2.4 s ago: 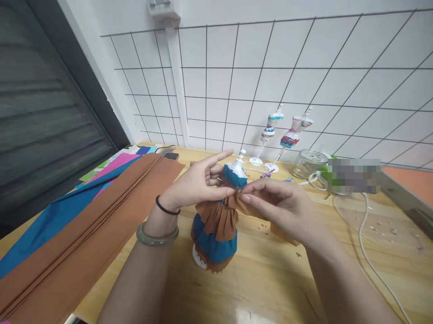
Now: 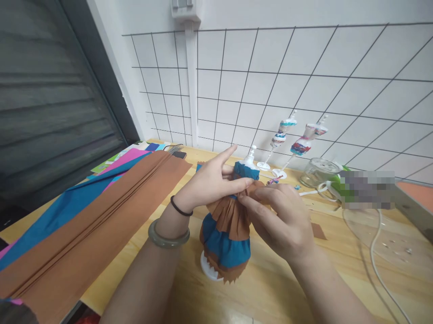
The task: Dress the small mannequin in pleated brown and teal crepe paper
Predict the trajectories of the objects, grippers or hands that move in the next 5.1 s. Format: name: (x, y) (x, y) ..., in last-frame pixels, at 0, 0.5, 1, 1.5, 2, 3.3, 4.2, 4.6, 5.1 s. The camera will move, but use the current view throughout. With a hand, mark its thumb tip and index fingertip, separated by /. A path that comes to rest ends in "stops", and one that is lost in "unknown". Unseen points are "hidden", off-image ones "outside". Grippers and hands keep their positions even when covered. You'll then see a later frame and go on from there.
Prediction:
brown crepe paper strip: (257, 191) (265, 199) (275, 222) (275, 223) (274, 221) (261, 206) (265, 202) (262, 191) (251, 192)
left hand: (250, 181)/(236, 145) (249, 181)/(232, 142) (247, 187)/(254, 161) (245, 192)/(248, 158) (247, 190)/(251, 161) (246, 195)/(254, 162) (257, 197)/(257, 164) (248, 180)/(245, 159) (248, 183)/(242, 166)
right hand: (250, 204)/(240, 200) (273, 188)/(269, 180) (254, 196)/(261, 204) (251, 197)/(260, 205) (252, 193)/(253, 204) (251, 194)/(256, 201) (252, 192)/(263, 198) (259, 194)/(261, 187) (251, 198)/(244, 195)

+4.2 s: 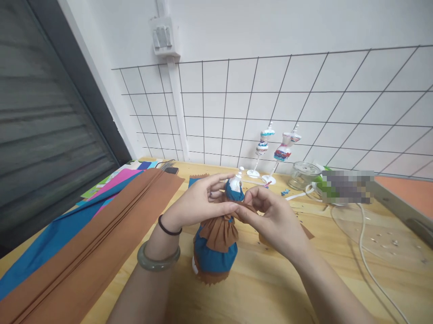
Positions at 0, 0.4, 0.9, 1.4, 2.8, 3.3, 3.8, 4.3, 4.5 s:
brown crepe paper strip: (248, 212) (244, 202) (235, 203) (234, 199) (233, 206) (238, 210) (235, 211) (247, 218) (246, 218)
left hand: (238, 208)/(238, 176) (231, 192)/(228, 172) (232, 195)/(226, 179) (229, 191)/(224, 177) (231, 197)/(224, 163) (229, 199)/(224, 162) (228, 202)/(226, 164) (229, 205)/(228, 165) (228, 207)/(228, 166)
right hand: (234, 204)/(246, 208) (241, 205)/(242, 198) (236, 209)/(228, 207) (234, 212)/(226, 209) (238, 201)/(239, 201) (237, 206)/(237, 219) (243, 205)/(242, 217) (246, 224)/(264, 235) (245, 224)/(247, 233)

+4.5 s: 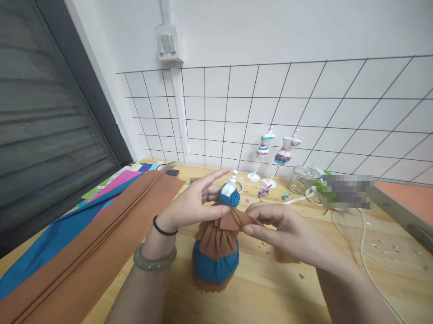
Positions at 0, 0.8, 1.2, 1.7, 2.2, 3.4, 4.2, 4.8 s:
small mannequin in brown and teal dress: (219, 236) (204, 234) (212, 236) (217, 237) (217, 237) (220, 238) (219, 240) (216, 244)
brown crepe paper strip: (248, 221) (252, 223) (261, 250) (264, 242) (261, 238) (260, 236) (249, 215) (235, 205)
left hand: (229, 209)/(230, 169) (222, 202)/(218, 164) (229, 210)/(228, 169) (231, 210)/(230, 170) (231, 214)/(231, 170) (237, 219)/(241, 171) (242, 204)/(234, 168) (233, 192)/(220, 166)
right hand: (246, 227)/(248, 236) (257, 229)/(246, 230) (238, 229)/(249, 251) (238, 214)/(235, 224) (239, 212)/(242, 224) (238, 213)/(256, 228) (244, 210)/(249, 215) (240, 221)/(232, 219)

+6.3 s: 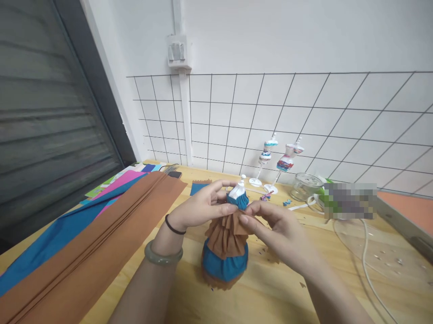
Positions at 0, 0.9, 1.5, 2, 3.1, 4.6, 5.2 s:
small mannequin in brown and teal dress: (228, 237) (221, 234) (220, 235) (221, 237) (220, 236) (196, 226) (202, 241)
brown crepe paper strip: (244, 224) (242, 220) (242, 222) (242, 220) (266, 248) (251, 229) (256, 257)
left hand: (235, 209)/(240, 184) (234, 211)/(240, 182) (236, 210)/(243, 182) (235, 214)/(240, 182) (235, 209)/(240, 184) (215, 195)/(218, 170) (229, 214)/(238, 190)
right hand: (243, 215)/(246, 224) (239, 213)/(241, 221) (242, 214)/(244, 223) (241, 216)/(237, 223) (241, 226)/(244, 231) (254, 226)/(258, 237) (234, 234)/(232, 236)

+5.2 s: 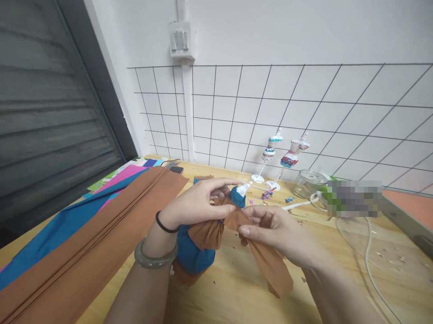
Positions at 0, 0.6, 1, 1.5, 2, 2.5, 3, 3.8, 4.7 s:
small mannequin in brown and teal dress: (206, 236) (210, 235) (231, 228) (233, 230) (234, 232) (233, 233) (234, 234) (232, 234) (230, 230)
brown crepe paper strip: (261, 252) (262, 241) (275, 250) (277, 249) (277, 250) (277, 250) (277, 250) (278, 248) (249, 200)
left hand: (233, 209)/(243, 185) (234, 205)/(240, 178) (245, 201)/(246, 174) (246, 207)/(249, 176) (247, 212)/(251, 176) (247, 212)/(252, 176) (247, 212)/(254, 179) (250, 203)/(249, 178) (246, 190)/(246, 182)
right hand: (240, 229)/(237, 231) (239, 215)/(241, 226) (248, 206)/(253, 218) (252, 208)/(257, 217) (251, 210)/(249, 216) (254, 208)/(253, 215) (254, 206)/(259, 212) (254, 213)/(251, 210) (253, 217)/(241, 219)

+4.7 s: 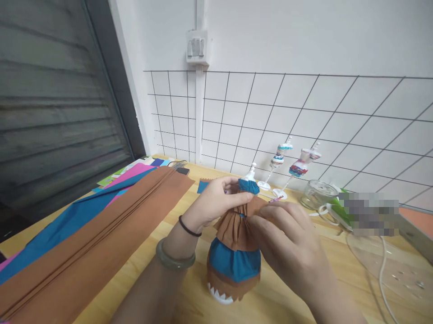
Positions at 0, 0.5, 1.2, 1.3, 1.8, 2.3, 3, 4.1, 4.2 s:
brown crepe paper strip: (258, 207) (270, 226) (280, 242) (280, 242) (286, 252) (282, 239) (282, 251) (277, 243) (277, 244)
left hand: (255, 197)/(255, 188) (256, 206)/(261, 193) (255, 206)/(260, 198) (256, 208)/(261, 200) (260, 211)/(266, 198) (260, 210)/(265, 196) (259, 211)/(262, 194) stops
right hand: (261, 225)/(250, 226) (271, 208)/(264, 224) (262, 213)/(265, 220) (262, 212)/(266, 218) (264, 213)/(268, 218) (270, 210)/(268, 223) (265, 215)/(259, 221) (265, 215)/(259, 215) (265, 214)/(260, 221)

